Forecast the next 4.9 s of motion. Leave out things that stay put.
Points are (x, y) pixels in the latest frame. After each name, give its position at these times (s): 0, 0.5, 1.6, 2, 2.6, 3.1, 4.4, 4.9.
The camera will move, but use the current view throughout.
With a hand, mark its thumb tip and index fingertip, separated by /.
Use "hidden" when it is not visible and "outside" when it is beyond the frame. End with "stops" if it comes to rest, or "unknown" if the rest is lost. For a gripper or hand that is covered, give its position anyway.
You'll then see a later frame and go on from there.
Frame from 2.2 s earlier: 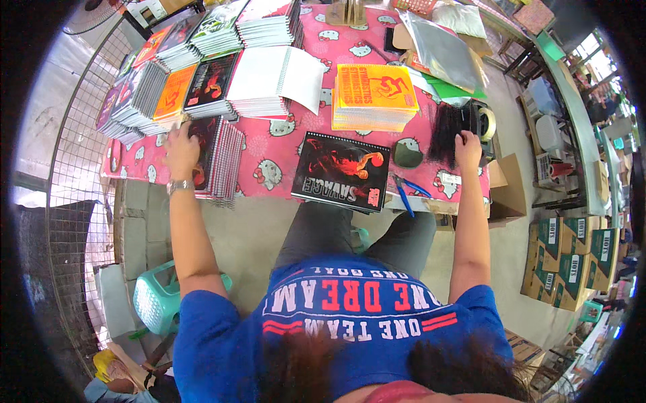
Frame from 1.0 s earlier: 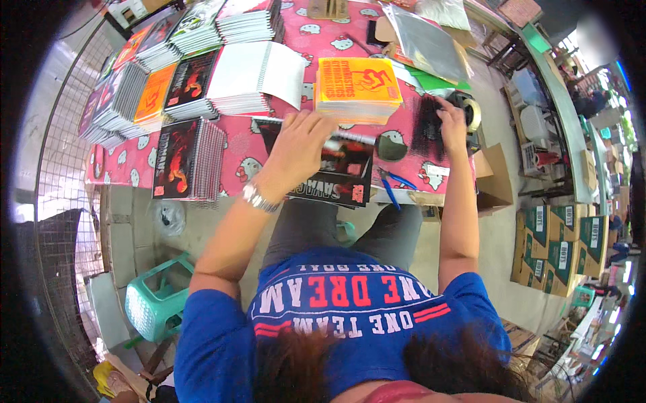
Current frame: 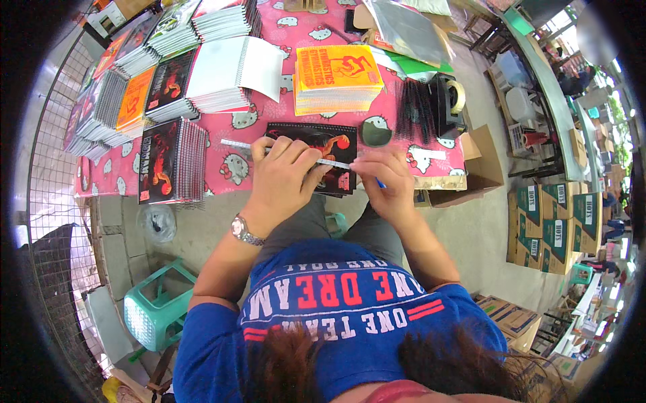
black Savage notebook: (291, 158) (289, 154) (297, 145) (296, 148) (295, 150) (299, 150) (307, 147) (309, 150)
dark green rubber pad: (376, 132) (376, 132) (376, 132) (376, 132) (376, 132) (376, 132) (358, 151) (361, 151)
black spiral coil: (387, 171) (388, 160) (386, 163) (387, 168) (387, 172) (394, 162) (408, 195) (378, 190)
left hand: (324, 168)/(317, 157) (327, 164)/(318, 154) (332, 156)/(326, 148) (332, 162)/(326, 151) (330, 163)/(323, 153) (352, 165)/(354, 148) (341, 173)/(319, 152) (331, 171)/(313, 149)
right hand: (361, 172)/(354, 165) (359, 176)/(350, 171) (364, 158)/(363, 145) (364, 167)/(365, 153) (368, 169)/(364, 158) (376, 156)/(371, 139) (380, 151)/(347, 140) (352, 159)/(346, 148)

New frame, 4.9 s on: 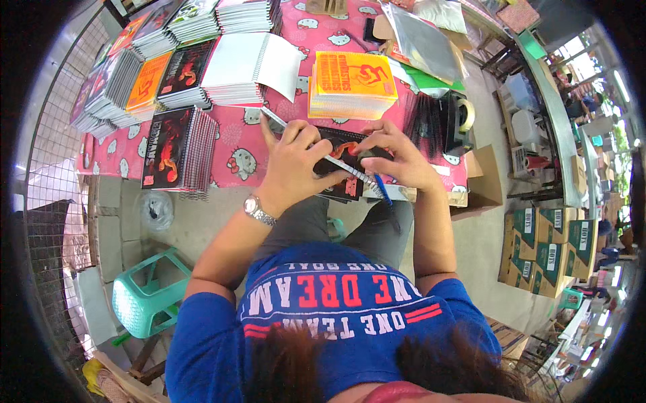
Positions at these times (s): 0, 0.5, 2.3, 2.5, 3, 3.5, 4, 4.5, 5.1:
black Savage notebook: (321, 153) (322, 148) (330, 153) (333, 133) (332, 115) (333, 124) (247, 147) stops
dark green rubber pad: (374, 159) (376, 154) (334, 116) (432, 141) (449, 184) stops
blue-handled pliers: (382, 184) (382, 184) (382, 184) (382, 184) (382, 177) (309, 171) (389, 154) (398, 170) (398, 170)
black spiral coil: (386, 199) (398, 193) (350, 144) (336, 116) (332, 101) (334, 112) (224, 145) hidden hidden
left hand: (341, 176)/(326, 152) (345, 167)/(328, 141) (305, 132)/(296, 116) (299, 122)/(292, 111) (301, 129)/(296, 120) (292, 142)/(296, 128) (224, 163)/(218, 157) (263, 148)/(277, 154) (346, 129)/(346, 116)
right hand: (364, 167)/(359, 155) (406, 161)/(377, 152) (331, 112)/(316, 109) (413, 136)/(420, 137) (382, 182)/(392, 166) (321, 178)/(318, 152) (383, 159)/(387, 148) (375, 157)/(354, 161) (411, 111)/(415, 110)

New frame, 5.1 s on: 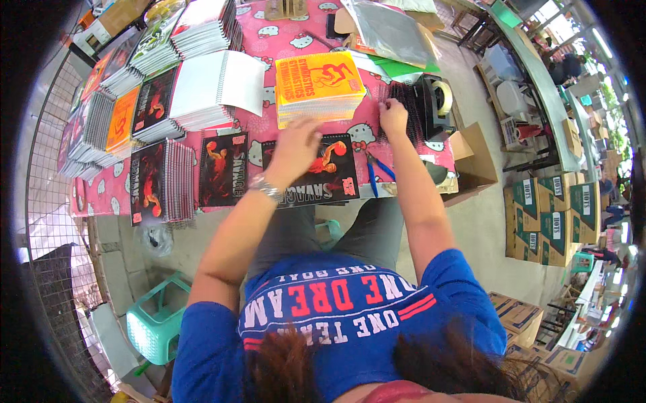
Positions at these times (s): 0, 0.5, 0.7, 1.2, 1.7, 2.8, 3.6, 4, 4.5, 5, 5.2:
black Savage notebook: (313, 169) (310, 160) (305, 156) (292, 168) (296, 167) (289, 175) (304, 169) (310, 162) (310, 157) (307, 157) (320, 167)
dark green rubber pad: (437, 173) (437, 173) (437, 173) (437, 173) (437, 173) hidden (363, 179) (360, 171) (338, 160) (312, 148) (327, 149)
black spiral coil: hidden (420, 114) (412, 117) (390, 177) (388, 183) (367, 208) (379, 220) (360, 203) (350, 183) (337, 169) (347, 176)
left hand: (314, 137)/(313, 123) (326, 142)/(328, 128) (320, 139)/(322, 126) (326, 179)/(332, 168) (343, 179)/(342, 170) (339, 199)/(341, 187) (332, 188)/(314, 170) (332, 187)/(320, 163) (337, 184)/(323, 155) (307, 165)/(289, 142) (317, 170)/(297, 148)
right hand: (382, 102)/(387, 101) (414, 96)/(414, 87) (406, 102)/(399, 97) (364, 178)/(362, 163) (361, 182)/(361, 170) (409, 149)/(417, 140) (368, 190)/(344, 173) (370, 188)/(341, 167) (365, 174)/(344, 161) (328, 152)/(314, 145) (329, 157)/(320, 149)

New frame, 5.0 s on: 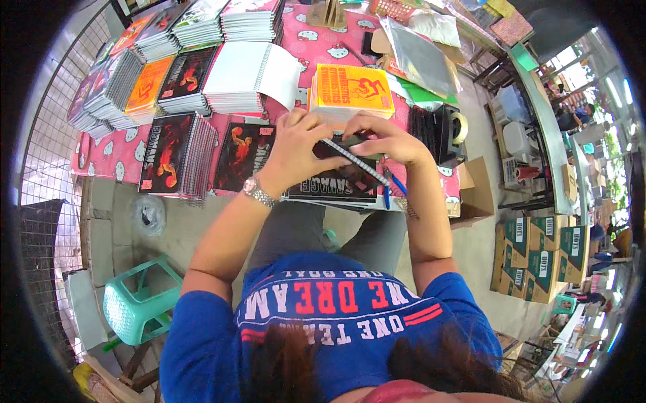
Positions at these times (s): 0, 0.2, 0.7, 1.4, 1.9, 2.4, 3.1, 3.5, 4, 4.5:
black Savage notebook: (341, 156) (352, 168) (345, 180) (357, 162) (363, 143) (364, 144) (294, 132) (243, 160) stops
black Savage notebook: (331, 179) (331, 179) (331, 179) (331, 179) (331, 179) (331, 179) (331, 179) (331, 179) (343, 155) (335, 165)
dark green rubber pad: (358, 146) (369, 151) (366, 152) (435, 163) (445, 195) stops
blue-handled pliers: (392, 185) (392, 185) (392, 185) (392, 185) (397, 181) (339, 179) (400, 179) (398, 187) stops
black spiral coil: (371, 171) (377, 180) (362, 183) (361, 149) (363, 131) (363, 135) (293, 127) hidden hidden hidden
black spiral coil: hidden hidden hidden hidden hidden hidden hidden hidden (419, 145) (408, 171)
left hand: (339, 164)/(328, 139) (348, 171)/(335, 146) (316, 166)/(307, 147) (321, 148)/(314, 136) (323, 145)/(317, 140) (315, 152)/(322, 145) (246, 114)/(248, 92) (305, 126)/(307, 117) (343, 139)/(348, 131) (353, 179)/(353, 166)
right hand: (369, 154)/(353, 147) (366, 160)/(356, 152) (367, 156)/(343, 150) (421, 158)/(431, 157) (387, 186)/(401, 173) (329, 196)/(339, 161) (386, 190)/(395, 167) (424, 142)/(428, 141) (424, 137)/(425, 135) (397, 164)/(394, 151)

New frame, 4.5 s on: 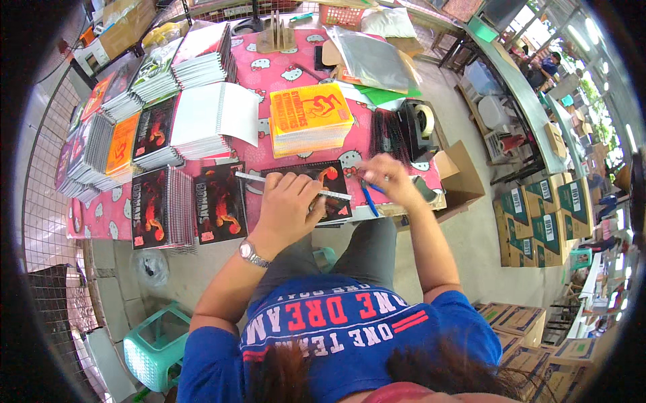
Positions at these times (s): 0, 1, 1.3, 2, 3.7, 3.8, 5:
black Savage notebook: (295, 193) (297, 192) (298, 191) (297, 191) (308, 186) (306, 184) (330, 199)
dark green rubber pad: (424, 189) (424, 189) (424, 189) (421, 180) (349, 192) (340, 191) (330, 177)
black spiral coil: (378, 176) (379, 206) (376, 206) (368, 218) (366, 222) (358, 217) (351, 207)
left hand: (321, 200)/(319, 187) (341, 204)/(344, 188) (342, 206)/(343, 193) (343, 214)/(342, 203) (328, 210)/(320, 189) (329, 210)/(320, 189) (307, 195)/(295, 176)
right hand: (367, 172)/(361, 161) (364, 202)/(361, 181) (357, 210)/(357, 189) (406, 175)/(421, 170) (359, 208)/(335, 184) (361, 207)/(335, 183) (353, 187)/(326, 169)

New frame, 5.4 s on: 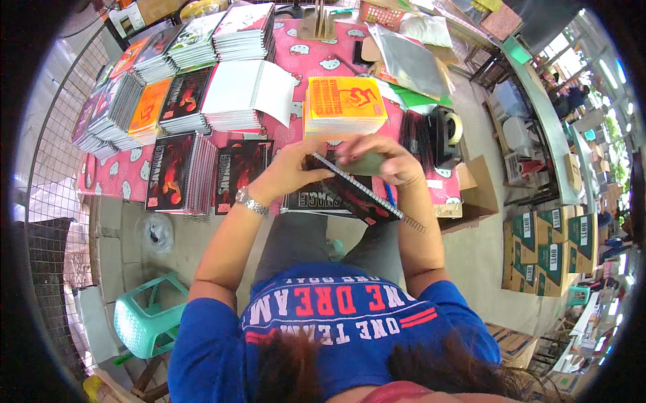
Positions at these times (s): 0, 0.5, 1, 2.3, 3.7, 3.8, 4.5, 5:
black Savage notebook: (355, 191) (353, 148) (358, 160) (250, 174) stops
black Savage notebook: (321, 194) (321, 194) (321, 194) (321, 194) (325, 172) stops
dark green rubber pad: (364, 163) (442, 199) stops
blue-handled pliers: (389, 189) (389, 189) (418, 181) (393, 183) (399, 193) (399, 193) (399, 193) hidden
black spiral coil: (370, 193) (351, 137) (359, 152) hidden hidden hidden hidden hidden
black spiral coil: hidden hidden hidden hidden (407, 182) (407, 184) (397, 200) (394, 199)
left hand: (326, 174)/(320, 160) (320, 157)/(315, 153) (319, 157)/(316, 148) (222, 202)/(214, 193) (341, 173)/(348, 164) (353, 182)/(350, 172) (359, 190)/(350, 181) (364, 188)/(368, 178)
right hand: (378, 169)/(358, 151) (416, 193)/(432, 186) (397, 189)/(419, 169) (388, 183)/(396, 175) (390, 186)/(388, 173) (393, 188)/(390, 175) (382, 195)/(372, 185) (381, 190)/(383, 169)

